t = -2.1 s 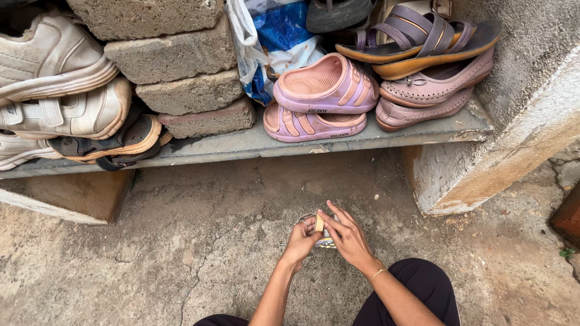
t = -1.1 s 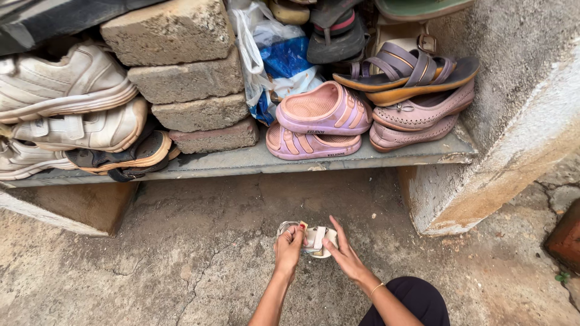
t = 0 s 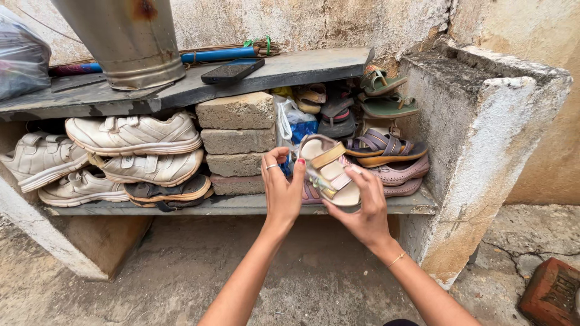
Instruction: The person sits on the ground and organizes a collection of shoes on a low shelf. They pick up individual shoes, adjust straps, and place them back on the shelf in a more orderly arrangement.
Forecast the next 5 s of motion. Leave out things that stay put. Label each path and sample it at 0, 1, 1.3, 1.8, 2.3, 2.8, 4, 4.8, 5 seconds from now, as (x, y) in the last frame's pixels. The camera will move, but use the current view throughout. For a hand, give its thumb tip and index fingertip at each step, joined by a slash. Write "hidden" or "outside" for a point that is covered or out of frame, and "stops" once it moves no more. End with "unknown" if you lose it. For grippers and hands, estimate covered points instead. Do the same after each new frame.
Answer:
small cream strap sandals: (330, 172) (327, 104) (314, 102) (303, 95) stops
pink and lilac slide: (328, 171) (328, 171) (328, 171) (328, 171) (325, 166) (326, 167) (342, 124) (344, 101) (343, 102)
pink and lilac slide: (311, 194) (311, 194) (311, 194) (311, 194) (311, 194) (310, 191) (321, 188) stops
left hand: (305, 164)/(289, 152) (328, 133)/(320, 114) (335, 133)/(327, 106) (336, 142)/(329, 111) (308, 191)/(295, 172) (307, 197)/(290, 178) (323, 199)/(303, 182) (324, 205)/(308, 176) (324, 206)/(309, 177)
right hand: (328, 202)/(350, 168) (316, 108)/(337, 100) (305, 109)/(320, 98) (297, 106)/(308, 92) (336, 166)/(337, 157) (307, 184)/(308, 163) (358, 146)/(353, 132) (344, 127)/(345, 106) (335, 126)/(340, 117)

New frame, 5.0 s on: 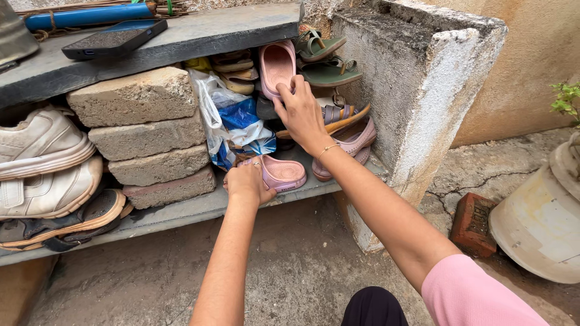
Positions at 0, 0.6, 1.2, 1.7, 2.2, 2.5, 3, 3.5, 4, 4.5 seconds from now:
pink and lilac slide: (277, 69) (275, 62) (275, 62) (275, 62) (275, 62) (275, 62) (284, 89) (261, 171) (265, 189) (265, 189)
pink and lilac slide: (270, 174) (255, 176) (258, 194) (250, 109) (277, 71) (272, 83) (247, 167) (172, 258) (203, 251) (293, 215)
left hand: (275, 195)/(251, 165) (260, 183)/(250, 163) (251, 212)/(231, 191) (252, 146)/(264, 125) (289, 101)/(297, 83) (277, 128)/(280, 108) (239, 206)/(247, 194) (193, 282)/(175, 281) (217, 273)/(202, 266) (282, 245)/(302, 242)
right hand: (273, 102)/(278, 89) (266, 184)/(258, 169) (267, 208)/(269, 195) (278, 115)/(274, 93) (296, 75)/(290, 59) (294, 79)/(295, 78) (299, 95)/(294, 101) (286, 156)/(287, 160) (295, 181)/(312, 167) (309, 181)/(310, 175)

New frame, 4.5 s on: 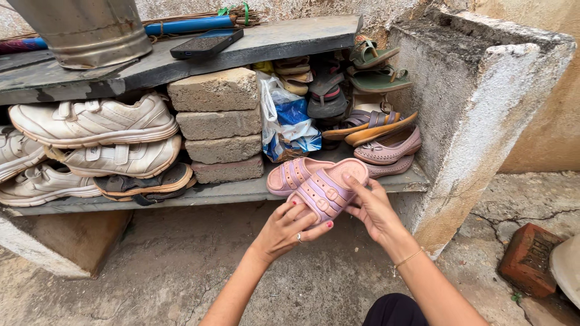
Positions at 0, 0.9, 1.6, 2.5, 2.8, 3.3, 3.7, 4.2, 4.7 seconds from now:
pink and lilac slide: (328, 192) (301, 152) (312, 152) stops
purple strappy sandals with tan soles: (372, 123) (372, 123) (367, 130) (380, 132) (393, 130) (358, 122) (336, 86) (355, 81) (337, 83)
left hand: (315, 230)/(333, 228) (318, 202)/(313, 179) (317, 182)/(313, 153) (356, 126)/(340, 119) (371, 125)/(362, 114) (324, 110)/(308, 102) (301, 97)/(305, 50) (292, 126)/(290, 83) (296, 130)/(291, 88)
right hand: (347, 176)/(349, 173) (313, 174)/(290, 141) (357, 152)/(370, 117) (378, 160)/(415, 129) (388, 156)/(429, 130) (398, 122)/(392, 126) (381, 97)/(382, 98) (370, 100)/(390, 94) (334, 101)/(354, 97)

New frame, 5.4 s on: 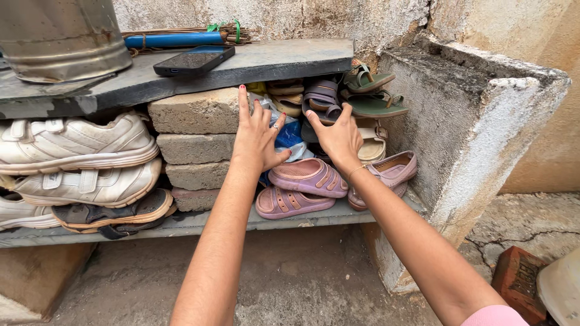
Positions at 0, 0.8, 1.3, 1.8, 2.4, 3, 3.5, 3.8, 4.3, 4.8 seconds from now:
left hand: (290, 154)/(281, 113) (295, 153)/(280, 113) (295, 151)/(278, 112) (297, 149)/(278, 112) (324, 207)/(321, 173) (314, 201)/(313, 170) (301, 218)/(271, 188) (298, 218)/(273, 190) (287, 213)/(275, 195) (294, 212)/(285, 188)
right hand: (308, 115)/(346, 105) (297, 113)/(318, 81) (290, 106)/(325, 78) (300, 112)/(314, 76) (352, 200)/(363, 166) (347, 192)/(357, 163) (344, 204)/(356, 166) (315, 186)/(324, 160) (299, 201)/(297, 179) (300, 199)/(296, 175)

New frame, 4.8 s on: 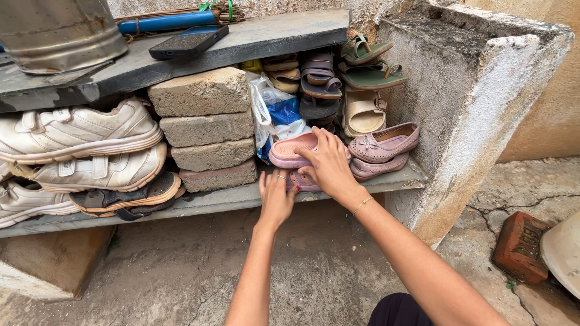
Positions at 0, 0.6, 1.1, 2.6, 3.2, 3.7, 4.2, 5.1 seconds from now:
pink and lilac slide: (301, 180) (310, 174) (318, 174) (309, 179) (312, 171) (308, 176) (310, 179) (314, 174)
pink and lilac slide: (308, 151) (311, 146) (311, 146) (315, 149) (340, 123) (312, 143) stops
left hand: (298, 187)/(287, 164) (300, 182)/(289, 170) (306, 187)/(291, 166) (317, 206)/(302, 172) (309, 200)/(300, 172) (309, 200)/(299, 172) (311, 199)/(296, 170) (307, 193)/(289, 159)
right hand: (302, 173)/(296, 150) (336, 165)/(356, 130) (347, 174)/(363, 130) (320, 173)/(320, 142) (342, 146)/(336, 124) (313, 167)/(304, 149) (312, 167)/(318, 127) (351, 154)/(350, 127)

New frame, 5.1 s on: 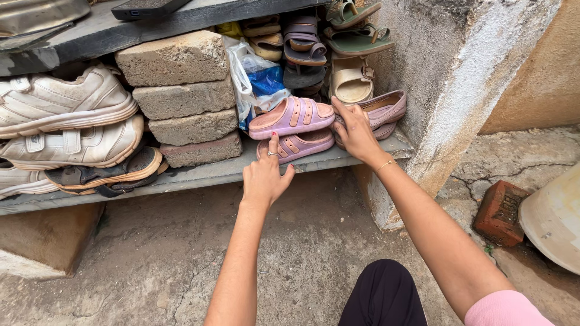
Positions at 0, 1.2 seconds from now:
left hand: (291, 166)/(271, 132) (274, 188)/(258, 156)
right hand: (335, 126)/(334, 98) (321, 146)/(317, 124)

